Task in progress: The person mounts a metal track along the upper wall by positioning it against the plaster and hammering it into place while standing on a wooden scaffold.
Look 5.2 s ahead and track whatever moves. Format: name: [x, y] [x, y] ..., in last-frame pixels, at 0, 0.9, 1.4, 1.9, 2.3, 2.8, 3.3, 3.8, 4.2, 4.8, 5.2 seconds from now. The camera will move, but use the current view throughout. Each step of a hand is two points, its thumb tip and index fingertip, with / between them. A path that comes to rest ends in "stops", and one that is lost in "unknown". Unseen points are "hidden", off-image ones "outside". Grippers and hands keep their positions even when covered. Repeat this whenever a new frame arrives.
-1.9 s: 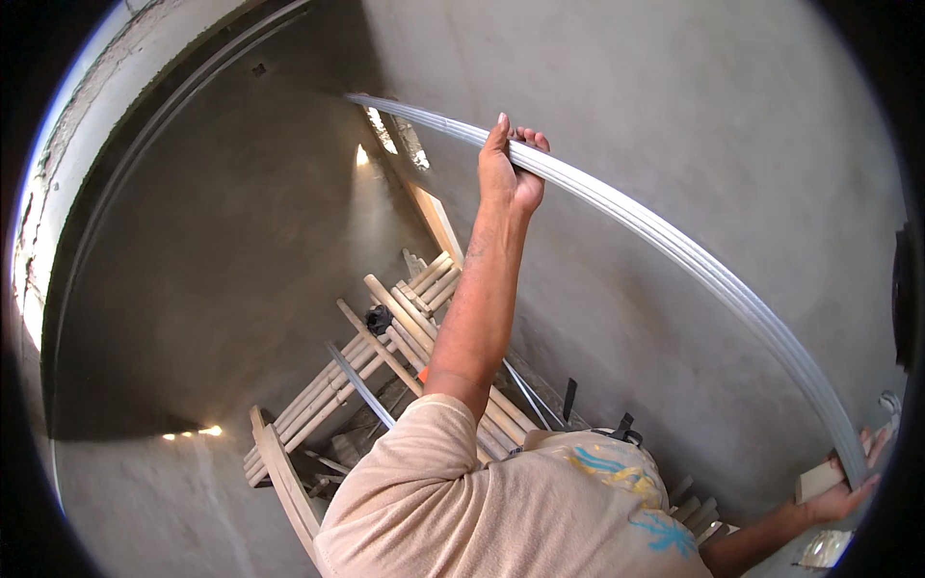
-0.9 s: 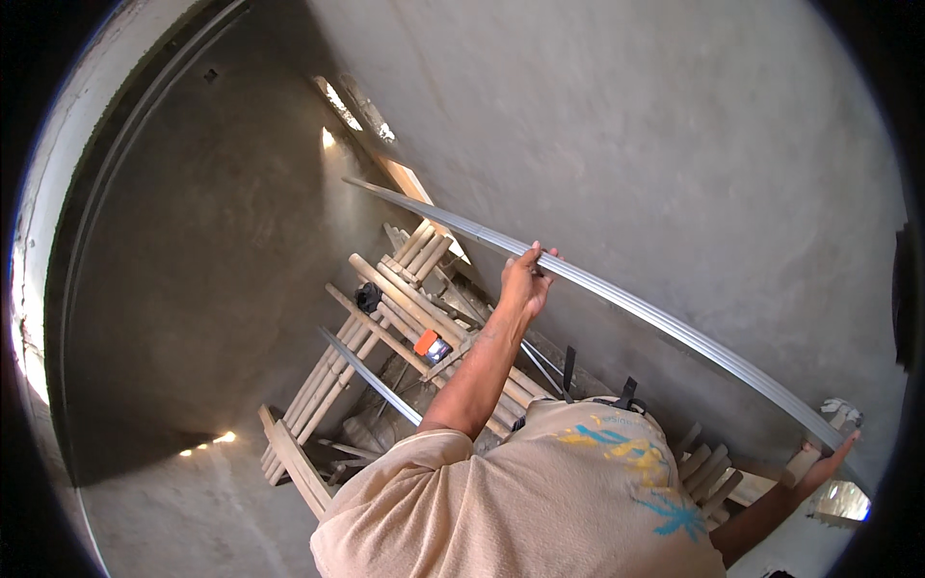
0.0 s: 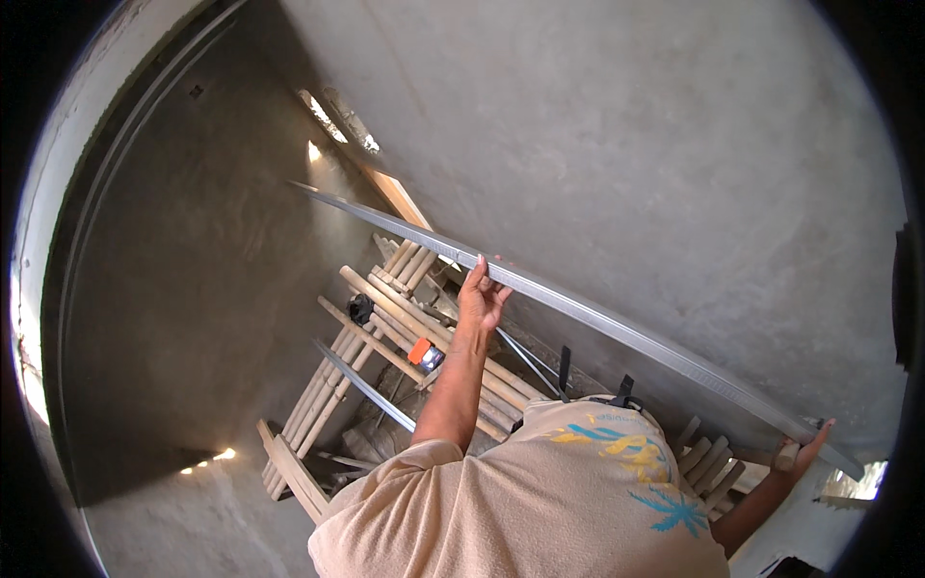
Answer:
long silver metal track: [578, 311] [658, 350] [681, 382] [639, 343] [603, 290] [653, 321] [763, 274] [678, 91] [615, 59] [586, 66] [590, 64]
claw hammer with wooden handle: [795, 447] [771, 441] [758, 450] [761, 452] [776, 444] [774, 460] [834, 400] [870, 386] [847, 432] [837, 360] [828, 328]
left hand: [470, 258]/[490, 255] [444, 248]/[454, 244] [452, 252]/[459, 247] [469, 247]/[480, 248] [506, 234]/[507, 233] [502, 212]/[514, 217] [481, 112]/[486, 116] [529, 20]/[523, 34] [527, 14]/[520, 24] [481, 14]/[472, 24] [478, 5]/[469, 14]
right hand: [831, 421]/[817, 415] [813, 415]/[793, 418] [801, 425]/[781, 420] [790, 426]/[783, 422] [790, 439]/[799, 428] [793, 440]/[788, 432] [863, 376]/[849, 369] [885, 371]/[880, 361] [847, 418]/[859, 428] [829, 356]/[850, 349] [823, 333]/[839, 324]

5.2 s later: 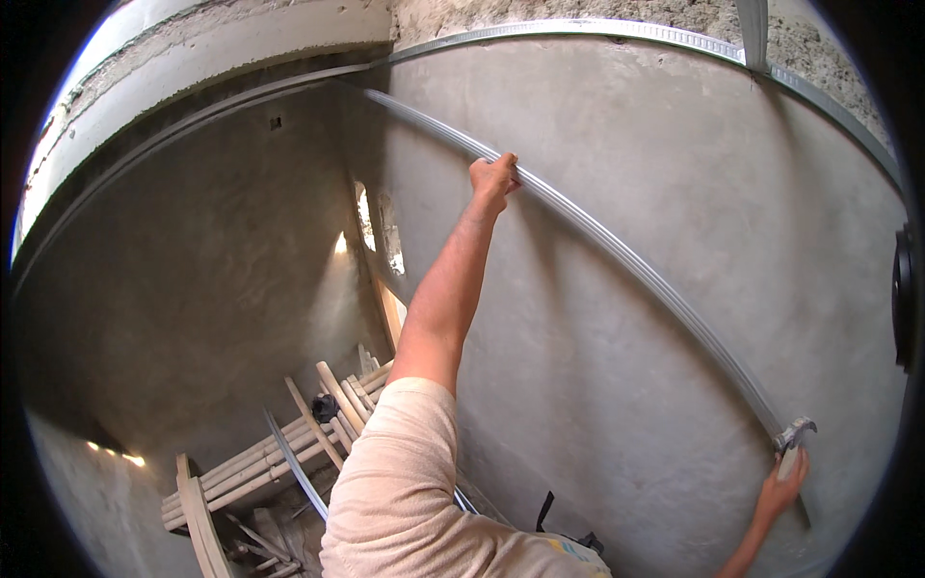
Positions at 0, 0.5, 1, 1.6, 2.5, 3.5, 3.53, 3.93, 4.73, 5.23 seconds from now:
long silver metal track: [585, 221] [576, 217] [699, 310] [753, 317] [696, 275] [796, 362] stops
claw hammer with wooden handle: [791, 454] [785, 433] [776, 423] [780, 470] [837, 440] [809, 501] [814, 500] [825, 491] [839, 472] [837, 457]
left hand: [514, 155]/[505, 161] [509, 151]/[479, 151] [736, 359]/[758, 356] [726, 300]/[755, 295] [775, 355]/[792, 350] [807, 379]/[827, 375] stops
right hand: [784, 461]/[802, 447] [782, 430]/[799, 421] [772, 426]/[789, 415] [776, 465]/[779, 466] [833, 426]/[841, 427] [802, 500]/[812, 496] [806, 502]/[817, 496] [820, 490]/[823, 485] [839, 463]/[832, 466] [833, 452]/[827, 459]

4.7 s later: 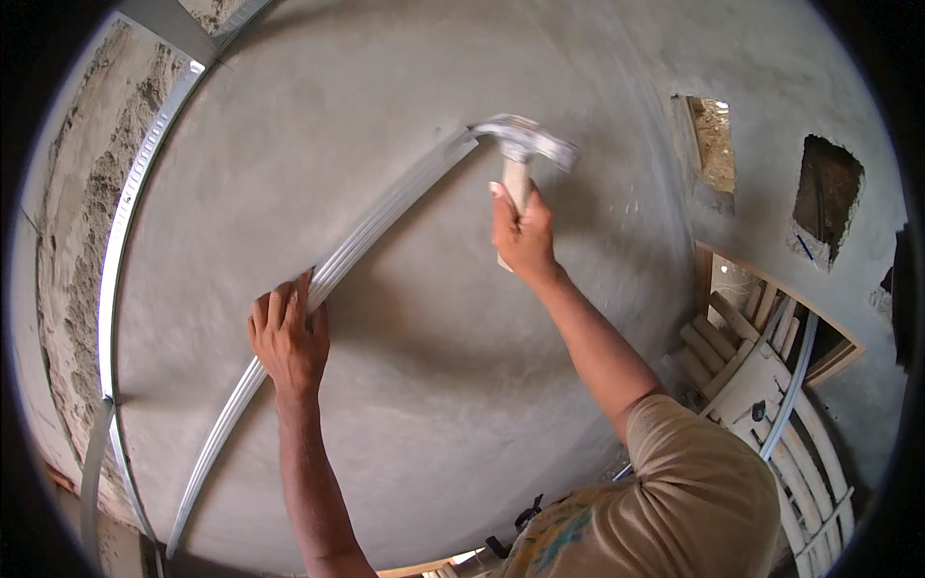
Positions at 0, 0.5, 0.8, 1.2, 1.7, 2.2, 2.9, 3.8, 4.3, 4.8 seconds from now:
long silver metal track: [266, 361] [264, 359] [264, 361] [262, 361] [240, 399] [237, 409] [247, 387] [261, 366] [256, 368] [254, 369]
claw hammer with wooden handle: [516, 181] [474, 203] [494, 198] [550, 179] [535, 167] [536, 202] [514, 211] [466, 210] [441, 227] [444, 260]
left hand: [312, 303]/[306, 269] [312, 302]/[307, 272] [315, 300]/[306, 268] [316, 297]/[304, 268] [337, 287]/[334, 271] [337, 279]/[326, 263] [303, 320]/[301, 297] [307, 311]/[306, 290] [305, 307]/[298, 286] [297, 303]/[286, 288]
right hand: [493, 188]/[502, 200] [456, 221]/[473, 226] [471, 220]/[482, 229] [521, 191]/[525, 204] [519, 189]/[515, 184] [516, 199]/[517, 211] [492, 229]/[492, 235] [447, 231]/[457, 233] [424, 243]/[434, 246] [436, 285]/[461, 292]

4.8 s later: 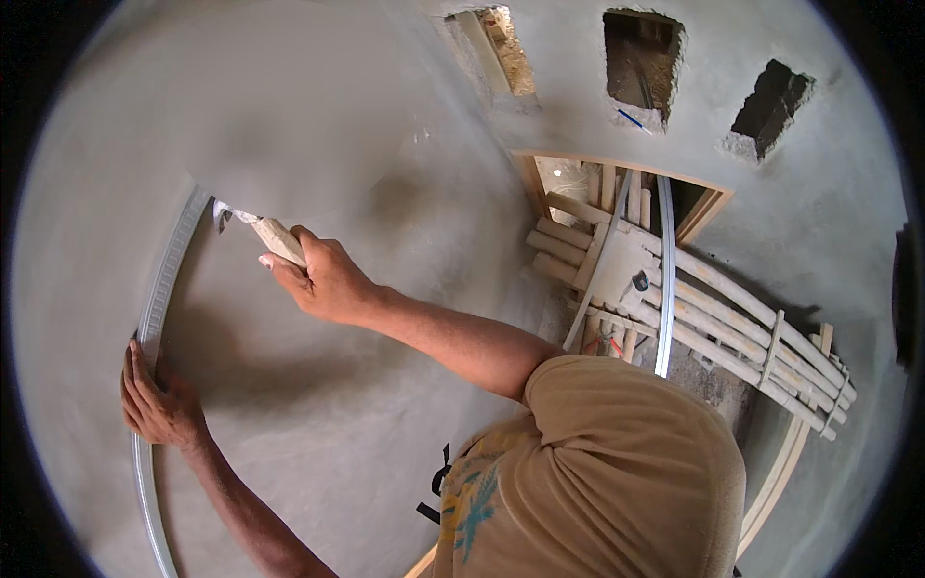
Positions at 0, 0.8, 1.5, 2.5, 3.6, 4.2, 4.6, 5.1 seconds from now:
long silver metal track: [142, 448] [155, 441] [150, 437] [147, 438] [160, 435] [160, 427] [160, 433] [160, 437]
claw hammer with wooden handle: [270, 236] [329, 170] [311, 161] [290, 204] [313, 169] [290, 203] [286, 220] [262, 157]
left hand: [149, 352]/[131, 340] [171, 349]/[161, 343] [168, 351]/[152, 327] [170, 335]/[148, 326] [185, 341]/[179, 344] [188, 337]/[180, 339] [183, 338]/[179, 344] [185, 337]/[167, 320]
right hand: [271, 267]/[300, 265] [312, 195]/[325, 203] [292, 183]/[300, 185] [272, 238]/[281, 236] [297, 190]/[309, 206] [279, 225]/[288, 240] [267, 248]/[277, 254] [217, 186]/[249, 189]

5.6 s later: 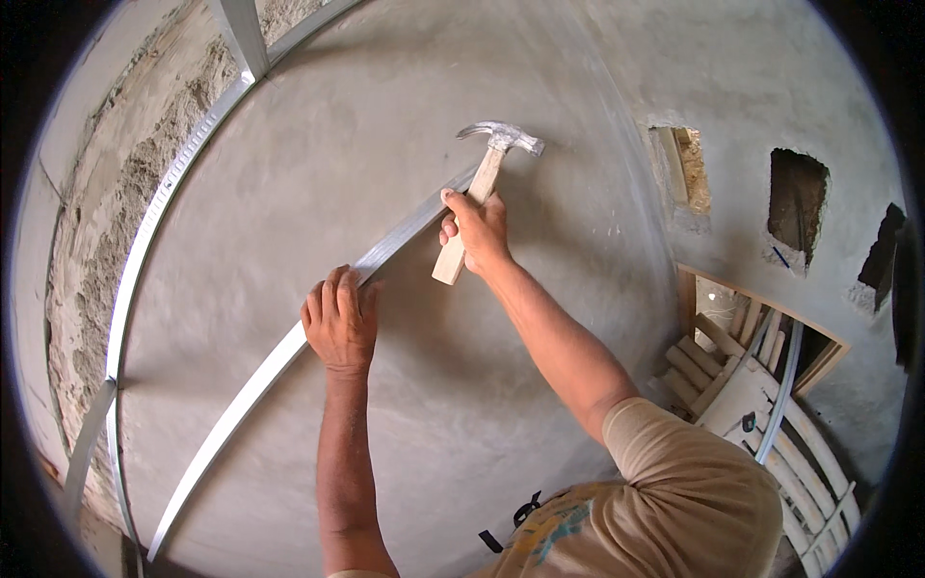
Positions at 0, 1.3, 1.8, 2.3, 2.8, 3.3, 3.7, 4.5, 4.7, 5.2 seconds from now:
long silver metal track: [289, 347] [297, 345] [297, 343] [295, 347] [303, 344] [313, 352] [315, 352] [318, 350] [315, 352] [305, 350]
claw hammer with wooden handle: [484, 178] [494, 218] [483, 244] [489, 230] [528, 228] [525, 220] [535, 232] [492, 257] [502, 264] [528, 242]
left hand: [376, 283]/[353, 269] [367, 285]/[354, 263] [369, 280]/[356, 258] [367, 282]/[354, 263] [365, 282]/[366, 276] [396, 285]/[380, 287] [395, 285]/[382, 268] [395, 286]/[385, 266] [392, 290]/[383, 267] [394, 277]/[378, 255]
right hand: [446, 191]/[462, 192] [478, 234]/[486, 244] [458, 256]/[466, 264] [467, 250]/[474, 257] [506, 241]/[512, 252] [505, 234]/[514, 245] [510, 238]/[515, 251] [476, 270]/[482, 275] [474, 274]/[481, 280] [507, 260]/[511, 267]

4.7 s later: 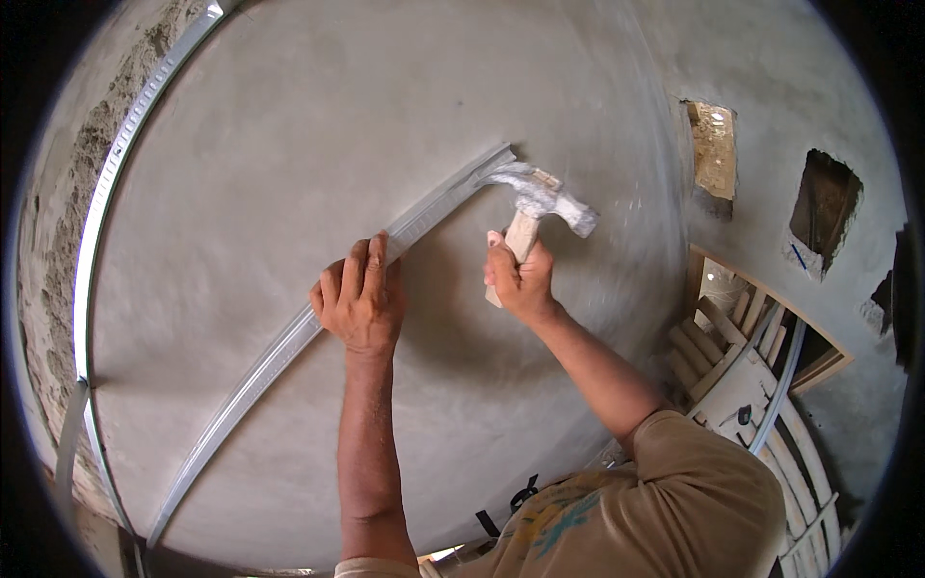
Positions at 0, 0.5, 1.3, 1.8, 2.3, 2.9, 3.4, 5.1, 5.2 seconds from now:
long silver metal track: [296, 335] [284, 334] [282, 330] [281, 331] [277, 334] [278, 335] [292, 338] [306, 337] [308, 334]
claw hammer with wooden handle: [522, 233] [555, 209] [534, 200] [506, 195] [506, 224] [487, 216] [513, 229] [532, 216] [547, 244]
left hand: [388, 258]/[378, 231] [391, 244]/[372, 217] [386, 241]/[372, 209] [395, 237]/[379, 210] [392, 235]/[375, 210] [394, 237]/[372, 210] [397, 246]/[390, 227] [414, 248]/[406, 246] [417, 247]/[403, 234]
right hand: [488, 243]/[496, 250] [529, 229]/[533, 237] [497, 210]/[505, 214] [481, 218]/[496, 225] [472, 237]/[487, 239] [470, 244]/[483, 242] [493, 247]/[505, 252] [514, 236]/[525, 238] [509, 242]/[520, 244]

